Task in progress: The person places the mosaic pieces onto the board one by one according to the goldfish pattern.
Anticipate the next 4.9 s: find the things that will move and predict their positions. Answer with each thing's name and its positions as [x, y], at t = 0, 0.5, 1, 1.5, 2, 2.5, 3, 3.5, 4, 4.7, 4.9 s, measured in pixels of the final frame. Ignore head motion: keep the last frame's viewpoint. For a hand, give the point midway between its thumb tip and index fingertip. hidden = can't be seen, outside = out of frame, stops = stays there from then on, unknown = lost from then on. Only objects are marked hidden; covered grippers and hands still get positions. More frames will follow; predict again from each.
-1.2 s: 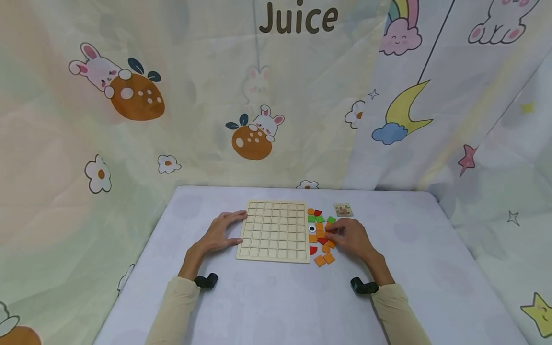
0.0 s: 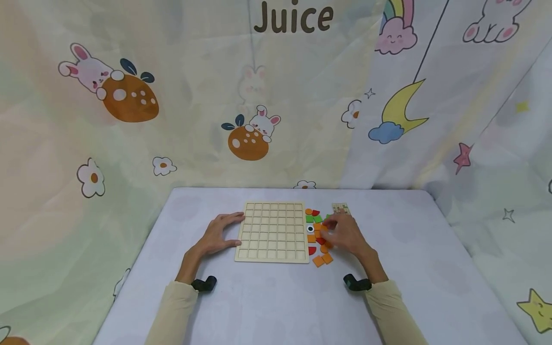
round orange mosaic piece: [323, 229] [297, 229] [281, 233] [274, 234] [264, 236] [257, 235] [249, 235] stops
right hand: [324, 230] [297, 232] [280, 236] [274, 237] [264, 238] [256, 236] [249, 236] [245, 236] [246, 236] [262, 229] [268, 227]

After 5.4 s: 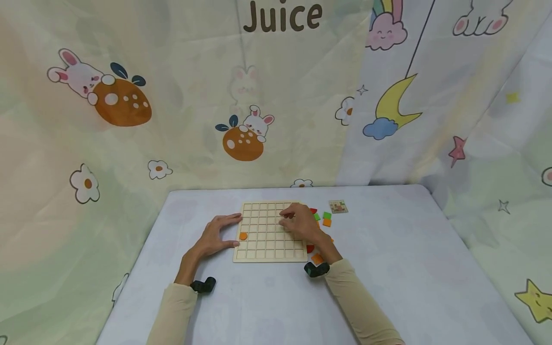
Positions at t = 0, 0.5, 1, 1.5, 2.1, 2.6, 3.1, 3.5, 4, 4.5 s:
round orange mosaic piece: [306, 210] [306, 210] [306, 210] [306, 209] [307, 209] [305, 206] [296, 205] [291, 207] [283, 211] [273, 216]
right hand: [281, 219] [297, 212] [304, 208] [306, 209] [307, 208] [306, 205] [295, 206] [290, 208] [282, 212] [272, 218]

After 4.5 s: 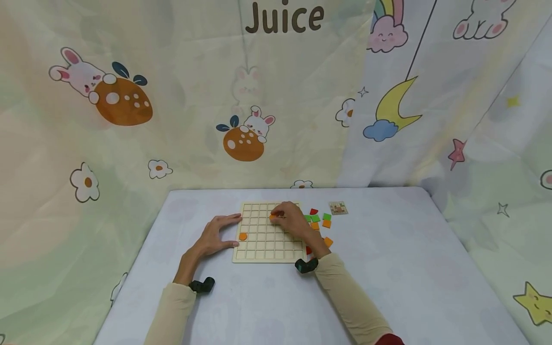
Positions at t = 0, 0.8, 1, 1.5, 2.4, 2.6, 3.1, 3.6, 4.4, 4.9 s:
round orange mosaic piece: [273, 217] [260, 220] [256, 221] [248, 222] stops
right hand: [272, 219] [259, 221] [255, 221] [247, 221] [244, 219] [244, 219] [245, 220] [249, 217] [265, 221] [281, 221]

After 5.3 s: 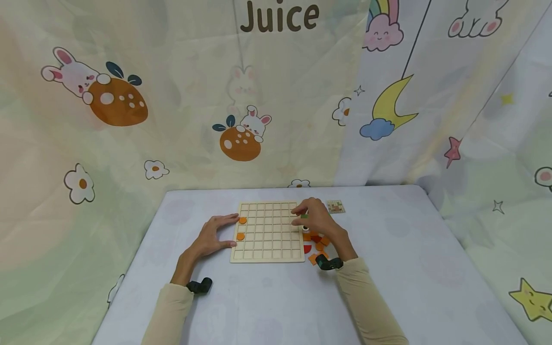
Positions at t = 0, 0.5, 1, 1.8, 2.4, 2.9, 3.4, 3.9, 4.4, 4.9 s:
round orange mosaic piece: [320, 247] [320, 247] [320, 247] [320, 246] [318, 242] [307, 238] [299, 238] [290, 236] [275, 237] [268, 238]
right hand: [294, 219] [311, 232] [321, 245] [321, 249] [318, 245] [308, 241] [299, 241] [290, 240] [276, 241] [269, 241]

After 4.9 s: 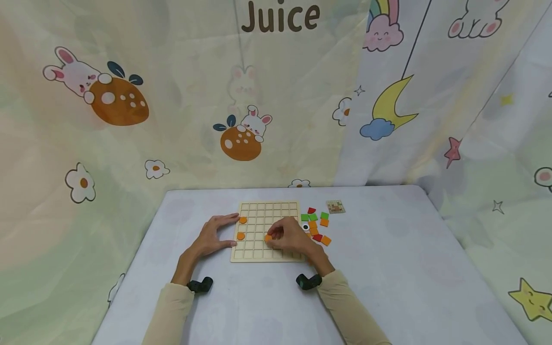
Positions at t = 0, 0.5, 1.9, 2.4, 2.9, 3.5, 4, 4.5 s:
round orange mosaic piece: [268, 238] [263, 240] [250, 244] stops
right hand: [269, 241] [264, 243] [249, 244] [249, 245] [249, 246] [253, 242] [260, 240] [278, 232]

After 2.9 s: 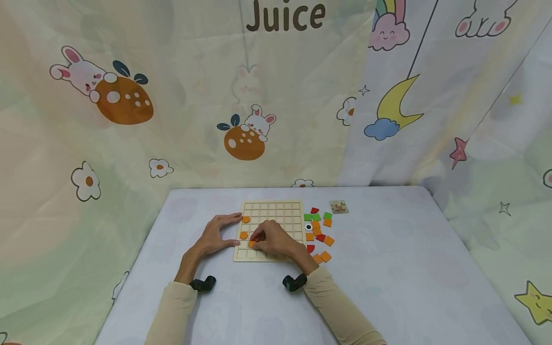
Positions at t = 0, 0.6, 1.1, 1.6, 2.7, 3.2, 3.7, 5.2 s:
right hand: [252, 245] [256, 242] [263, 240] [281, 232] [309, 227] [309, 229] [310, 229] [323, 239]

